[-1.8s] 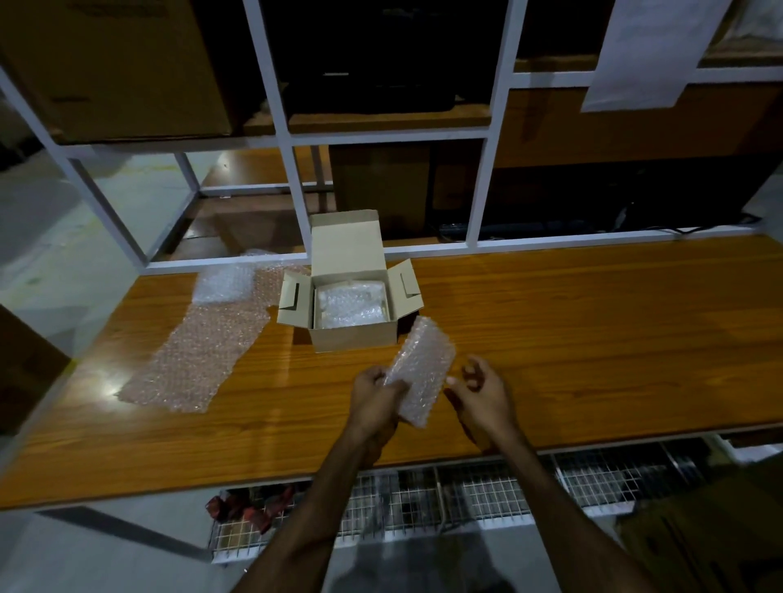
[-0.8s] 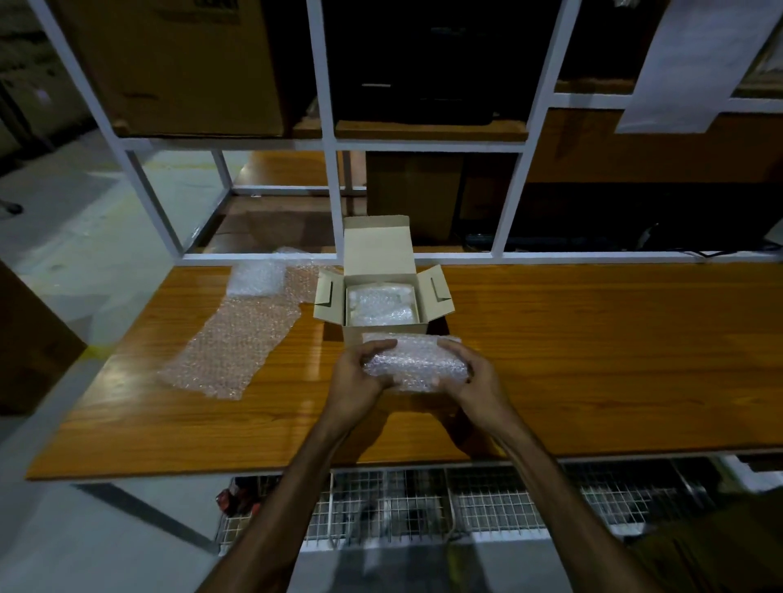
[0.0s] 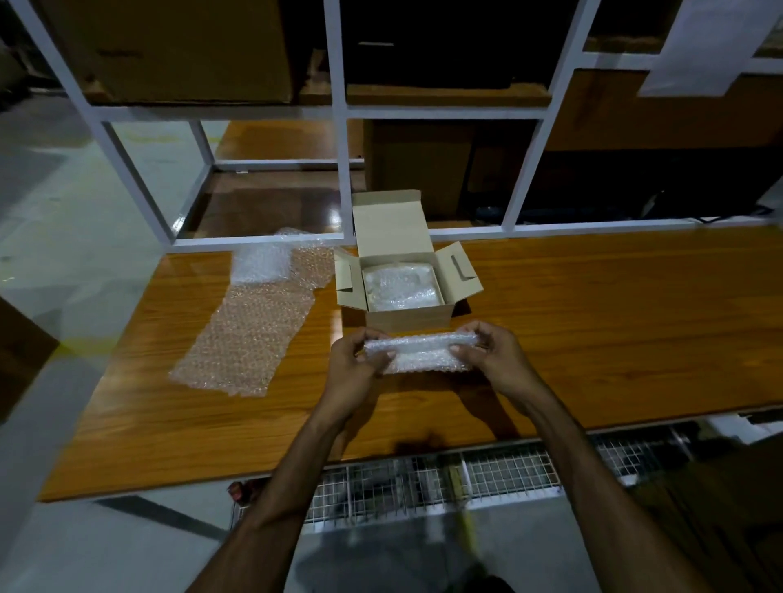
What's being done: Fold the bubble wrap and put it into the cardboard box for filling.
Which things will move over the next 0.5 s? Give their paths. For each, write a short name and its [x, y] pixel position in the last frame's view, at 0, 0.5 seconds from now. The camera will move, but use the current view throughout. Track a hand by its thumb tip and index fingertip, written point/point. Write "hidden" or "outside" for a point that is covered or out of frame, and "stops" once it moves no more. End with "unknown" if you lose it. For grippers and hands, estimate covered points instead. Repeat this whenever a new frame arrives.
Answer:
clear bubble wrap sheet: [421, 352] [436, 287]
left hand: [390, 354]/[388, 347] [415, 304]/[417, 297]
right hand: [452, 349]/[456, 340] [453, 266]/[451, 264]

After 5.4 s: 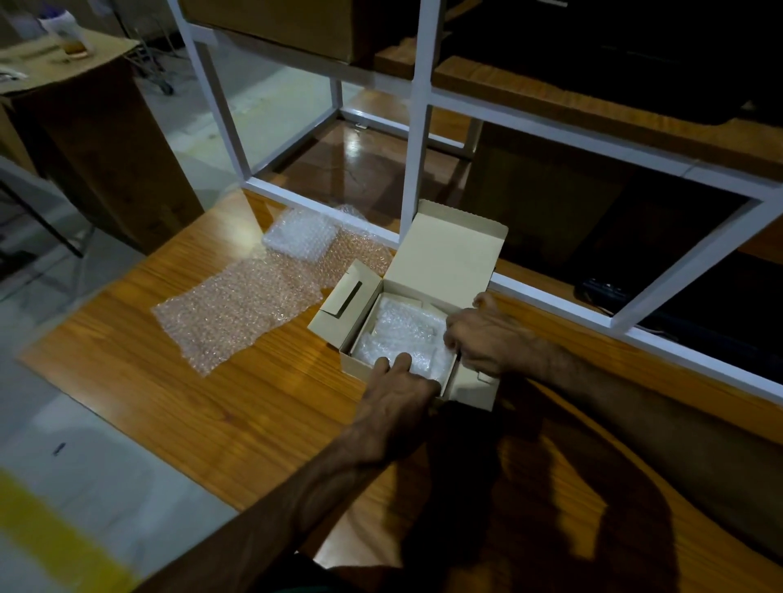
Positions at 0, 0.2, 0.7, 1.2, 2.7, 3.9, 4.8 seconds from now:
long pinkish bubble wrap sheet: [254, 297] [254, 297] [254, 297] [254, 297] [180, 336] [220, 431] [228, 430]
left hand: [429, 406]/[431, 390] [420, 407]/[431, 370] [403, 392]/[419, 382] [242, 358]/[258, 347] [87, 364]/[103, 368] [149, 429]/[145, 414] [120, 381]/[115, 381]
right hand: [460, 351]/[456, 350] [471, 350]/[454, 356] [475, 327]/[453, 330] [413, 330]/[390, 325] [169, 343]/[222, 314] [339, 541]/[356, 518] [298, 522]/[336, 476]

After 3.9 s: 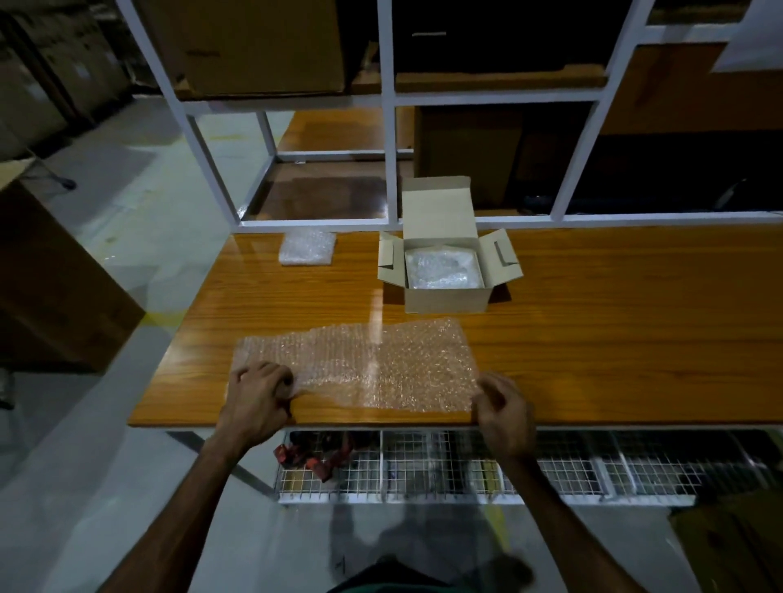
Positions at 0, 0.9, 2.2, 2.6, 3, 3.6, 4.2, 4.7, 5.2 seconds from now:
long pinkish bubble wrap sheet: [361, 366] [359, 372] [432, 361] [424, 360] [430, 364] [467, 351] [466, 366] [472, 361] [465, 351]
left hand: [291, 408]/[286, 394] [246, 387]/[239, 391] [408, 348]/[413, 345] [404, 378]/[383, 356] [384, 387]/[371, 388] [505, 373]/[504, 366] [452, 387]/[444, 373] [449, 374]/[447, 371] [441, 339]/[441, 339]
right hand: [480, 391]/[481, 375] [442, 403]/[448, 368] [483, 375]/[477, 351] [439, 384]/[439, 351] [486, 392]/[473, 356] [481, 376]/[470, 370] [484, 378]/[472, 354] [481, 377]/[476, 355] [486, 329]/[482, 317]

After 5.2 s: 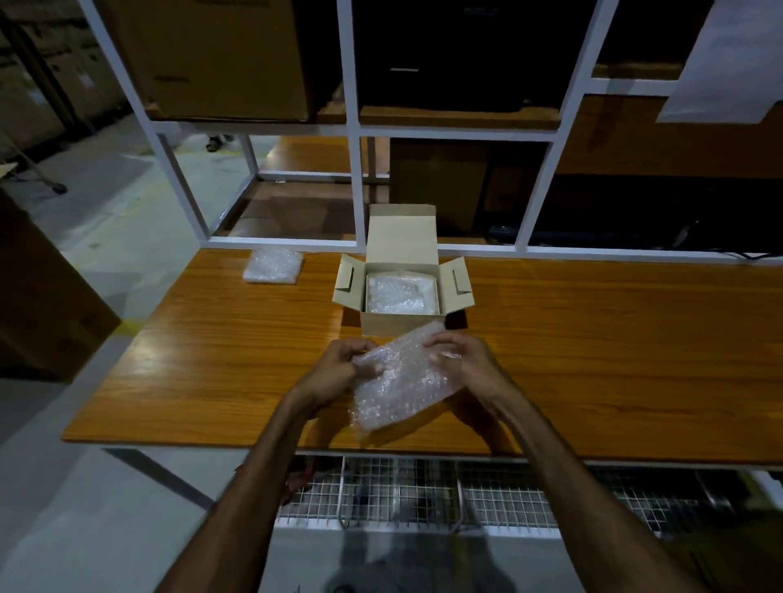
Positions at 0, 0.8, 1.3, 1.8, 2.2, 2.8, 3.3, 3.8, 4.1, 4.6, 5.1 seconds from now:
long pinkish bubble wrap sheet: [403, 379] [403, 357] [395, 341] [385, 339] [368, 328] [379, 282] [376, 279] [373, 290] stops
left hand: [380, 366]/[382, 366] [386, 376]/[387, 337] [367, 350]/[369, 329] [352, 334]/[348, 330] [334, 323]/[330, 319] [369, 292]/[367, 293] [386, 306]/[377, 297] [384, 303]/[381, 313] [389, 309]/[379, 310] [403, 310]/[389, 311] [417, 308]/[398, 319]
right hand: [427, 358]/[422, 345] [427, 359]/[423, 329] [425, 353]/[425, 335] [421, 328]/[419, 321] [408, 324]/[405, 308] [403, 261]/[397, 258] [379, 260]/[376, 257] [386, 274]/[369, 274] [379, 279]/[376, 276] [371, 280]/[363, 273] [397, 290]/[375, 286]

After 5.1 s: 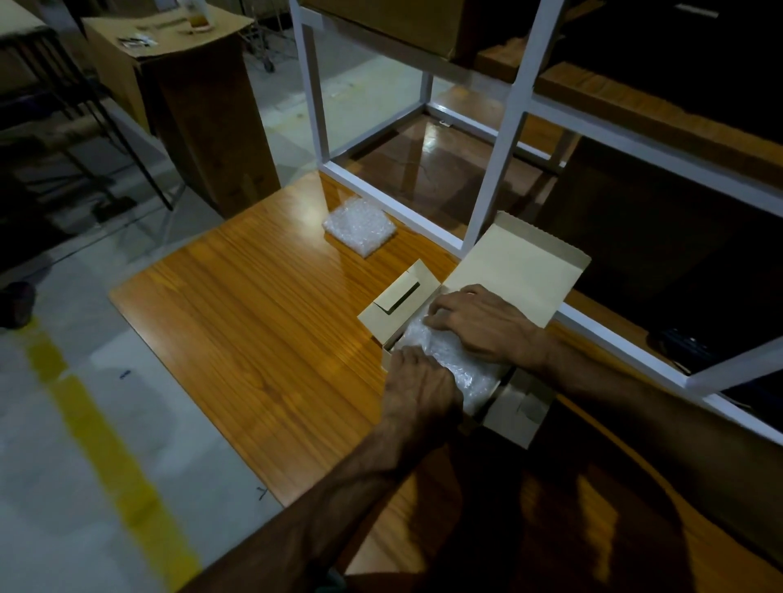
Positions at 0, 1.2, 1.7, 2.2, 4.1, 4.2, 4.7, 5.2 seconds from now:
left hand: [454, 388]/[425, 382] [435, 370]/[412, 381] [438, 373]/[420, 377] [426, 379]/[408, 386] [393, 390]/[396, 368] [401, 386]/[400, 372] [404, 382]/[405, 362] [391, 368]/[408, 357]
right hand: [445, 349]/[431, 320] [443, 320]/[445, 310] [451, 323]/[434, 316] [433, 358]/[419, 333] [474, 336]/[447, 309] [490, 324]/[465, 300] [508, 375]/[506, 382] [494, 408]/[481, 394]

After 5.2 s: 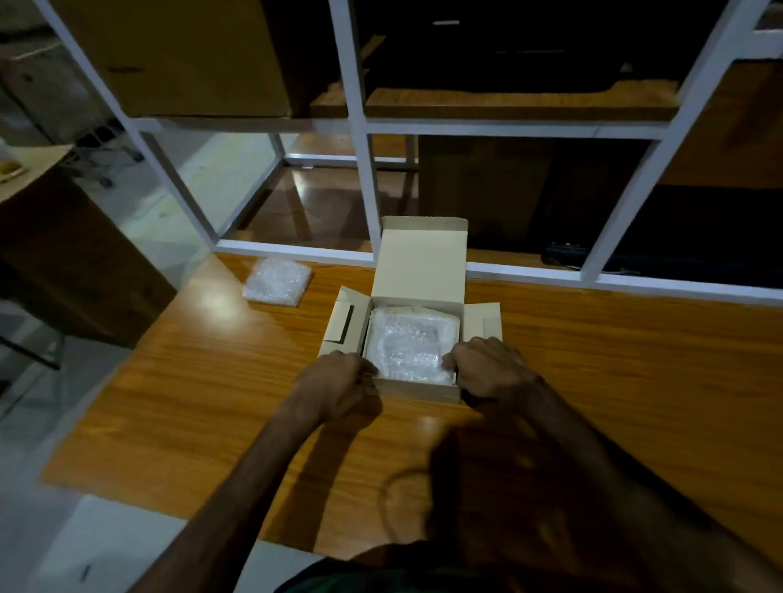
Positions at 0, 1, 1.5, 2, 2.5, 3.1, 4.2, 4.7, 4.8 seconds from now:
square folded bubble wrap pad: [278, 281] [278, 281] [274, 277] [269, 345] [264, 393] [308, 404] [391, 385] [394, 387] [395, 391]
left hand: [367, 381]/[376, 365] [251, 329]/[253, 320] [273, 332]/[273, 318] [203, 352]/[219, 333] [210, 384]/[216, 370] [237, 389]/[251, 388] [357, 402]/[332, 351] [371, 415]/[375, 364] [373, 422]/[374, 360]
right hand: [462, 365]/[448, 362] [309, 400]/[307, 371] [311, 391]/[309, 361] [282, 364]/[299, 332] [249, 392]/[265, 376] [341, 405]/[343, 395] [416, 388]/[433, 361] [394, 403]/[409, 363] [386, 409]/[408, 358]

